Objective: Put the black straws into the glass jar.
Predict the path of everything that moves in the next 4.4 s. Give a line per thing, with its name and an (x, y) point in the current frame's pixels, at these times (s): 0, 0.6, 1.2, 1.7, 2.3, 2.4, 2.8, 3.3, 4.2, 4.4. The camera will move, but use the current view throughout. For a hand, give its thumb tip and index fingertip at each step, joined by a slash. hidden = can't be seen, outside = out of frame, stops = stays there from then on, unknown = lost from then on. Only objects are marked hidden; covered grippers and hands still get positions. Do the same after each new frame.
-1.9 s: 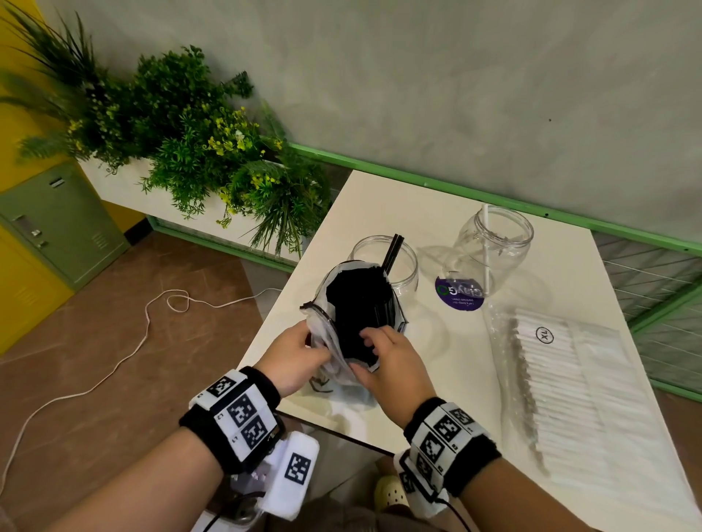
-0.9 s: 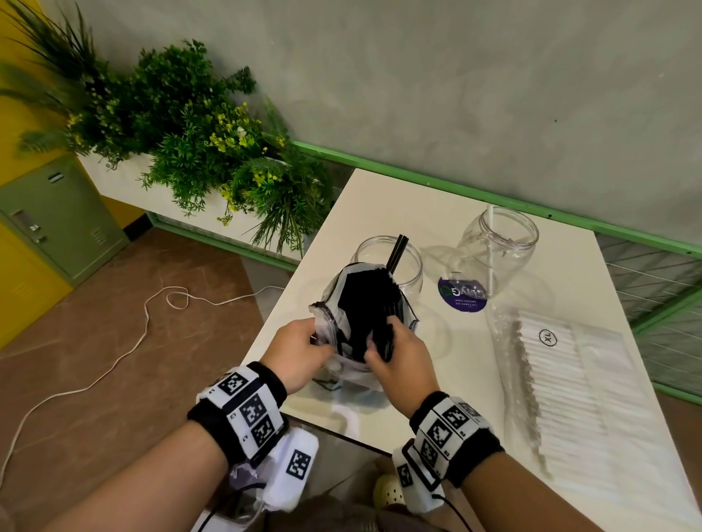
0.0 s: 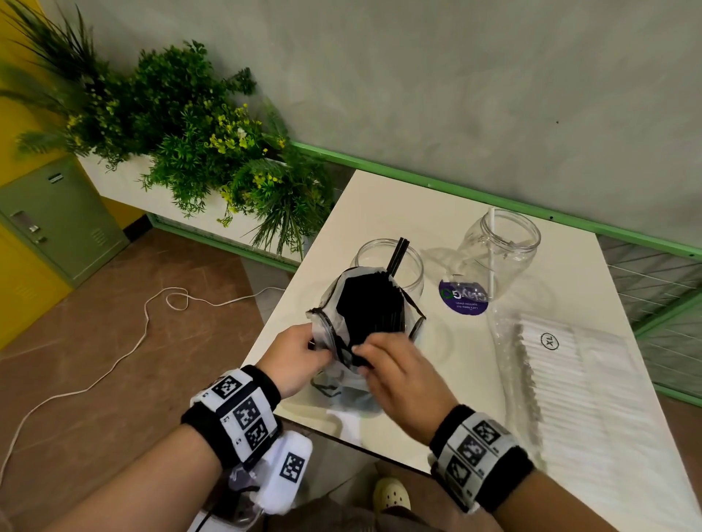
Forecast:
plastic bag of black straws: (365, 327) (363, 327) (362, 333) (365, 333) (373, 328) (377, 325) (381, 345) (399, 337) (386, 354) (383, 359)
left hand: (326, 357)/(338, 354) (355, 348)/(345, 348) (335, 342)/(336, 344) (333, 292)/(340, 303) (348, 307)/(365, 315) (346, 301)/(362, 307) (330, 316)/(329, 303) (373, 356)/(368, 338) (355, 369)/(350, 345) (352, 371)/(349, 356)
right hand: (363, 363)/(360, 340) (370, 383)/(364, 363) (367, 376)/(396, 326) (366, 370)/(417, 304) (366, 370)/(416, 303) (371, 365)/(423, 301) (384, 376)/(425, 319) (395, 370)/(420, 338) (378, 383)/(401, 334) (377, 392)/(399, 338)

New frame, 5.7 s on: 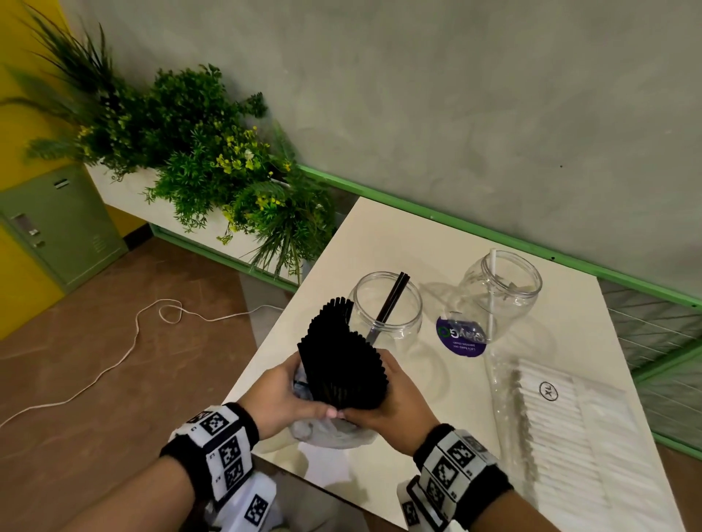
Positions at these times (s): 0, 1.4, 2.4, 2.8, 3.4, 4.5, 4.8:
plastic bag of black straws: (339, 371) (299, 353) (309, 354) (314, 355) stops
bunch of black straws: hidden (345, 354) (358, 322) (371, 299) (441, 254) (401, 313) (399, 311)
left hand: (333, 414)/(325, 362) (296, 380)/(291, 339) (305, 376)/(297, 332) stops
right hand: (339, 413)/(350, 357) (306, 373)/(334, 351) (355, 297)/(356, 273) (383, 254)/(393, 216) (479, 209)/(502, 174) (411, 284)/(414, 267) (414, 278)/(415, 267)

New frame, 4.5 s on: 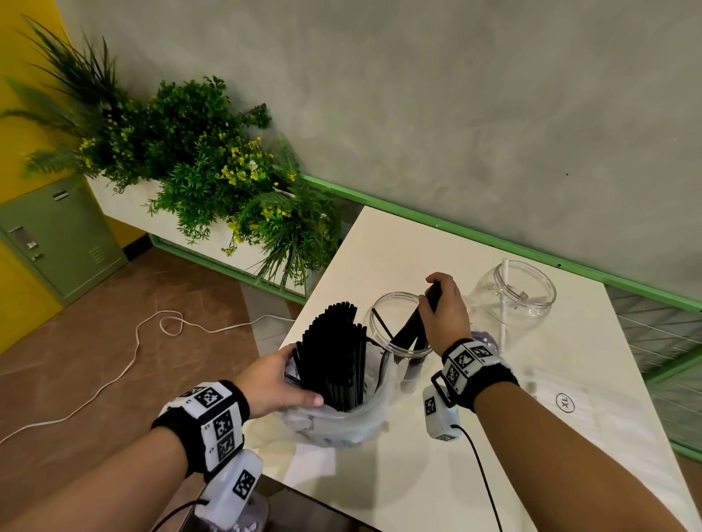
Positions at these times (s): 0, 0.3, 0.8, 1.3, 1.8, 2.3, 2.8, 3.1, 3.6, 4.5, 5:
plastic bag of black straws: (337, 375) (336, 376) (336, 376) (335, 376) (333, 375) (333, 374) (332, 372) (330, 371) (322, 372) (331, 380) (331, 380)
bunch of black straws: (416, 327) (414, 324) (409, 327) (402, 333) (411, 329) (400, 325) (402, 321) (403, 319) (403, 316) hidden hidden
bunch of black straws: hidden hidden hidden hidden hidden hidden hidden hidden hidden (385, 343) (402, 301)
left hand: (329, 403)/(316, 351) (326, 403)/(315, 352) (321, 400)/(314, 354) (325, 405)/(314, 353) (319, 399)/(310, 351) (321, 401)/(311, 356) (319, 398)/(311, 353) (320, 399)/(311, 354) (319, 392)/(310, 354) (320, 401)/(312, 356) (321, 403)/(313, 357)
right hand: (425, 297)/(428, 279) (429, 291)/(429, 280) (439, 298)/(426, 282) (386, 291)/(381, 288) (439, 290)/(436, 274) (402, 298)/(407, 278) (403, 284)/(407, 278) (404, 292)/(406, 272) (327, 401)/(356, 317) (371, 306)/(386, 306) (407, 255)/(424, 231)

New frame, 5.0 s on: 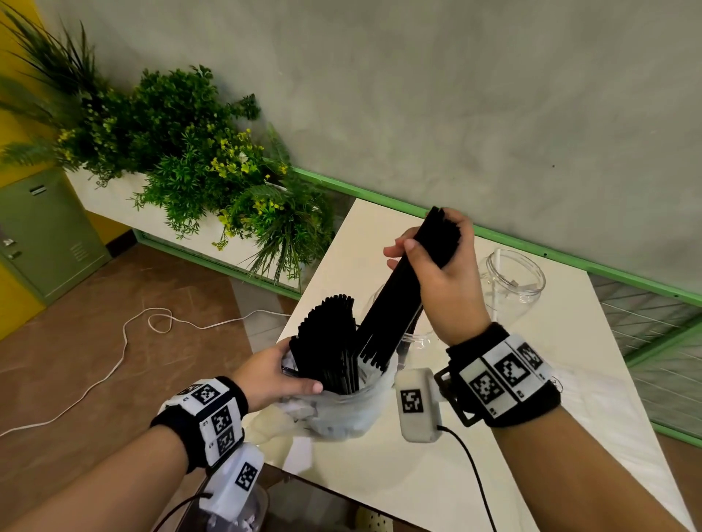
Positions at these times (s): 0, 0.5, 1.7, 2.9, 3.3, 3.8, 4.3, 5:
bunch of black straws: (406, 289) (464, 246) (419, 291) (411, 307) hidden hidden hidden hidden
left hand: (327, 390)/(315, 347) (329, 391)/(316, 346) (333, 384)/(314, 336) (324, 382)/(312, 340) (324, 381)/(312, 337) (324, 380)/(310, 338) (323, 378)/(307, 333) (324, 380)/(303, 335)
right hand: (410, 243)/(427, 219) (488, 198)/(523, 175) (425, 261)/(440, 249) (425, 292)/(425, 282) (432, 282)/(429, 269) (390, 284)/(400, 255) (403, 264)/(406, 261) (402, 273)/(405, 269)

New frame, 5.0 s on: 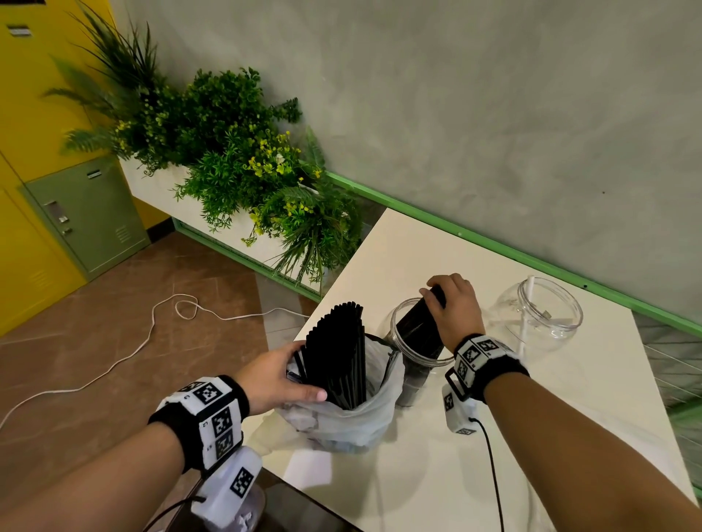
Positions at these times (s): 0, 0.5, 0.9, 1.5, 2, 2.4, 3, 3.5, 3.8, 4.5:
right hand: (425, 291)/(429, 287) (432, 280)/(434, 284) (442, 304)/(446, 279) (415, 286)/(421, 289) (418, 289)/(422, 281) (423, 289)/(434, 269) (425, 281)/(431, 287) (432, 285)/(435, 270) (392, 332)/(403, 293) (357, 385)/(369, 379)

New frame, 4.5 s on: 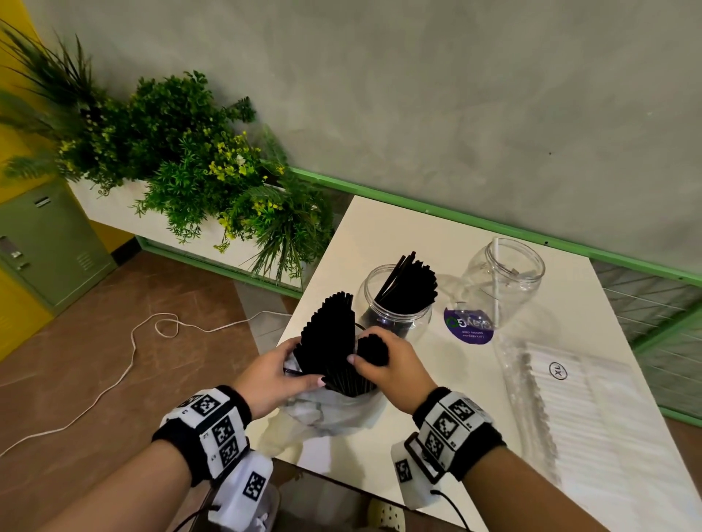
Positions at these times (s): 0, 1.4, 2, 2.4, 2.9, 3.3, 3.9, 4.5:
bunch of black straws: (367, 358) (441, 264) (407, 281) (405, 288) (404, 285) hidden hidden hidden
right hand: (348, 359)/(359, 352) (475, 218)/(497, 181) (430, 255)/(437, 232) (406, 275)/(416, 261) (379, 302)/(437, 260) (403, 282)/(415, 247) (427, 242)/(430, 232) (363, 275)/(375, 255)

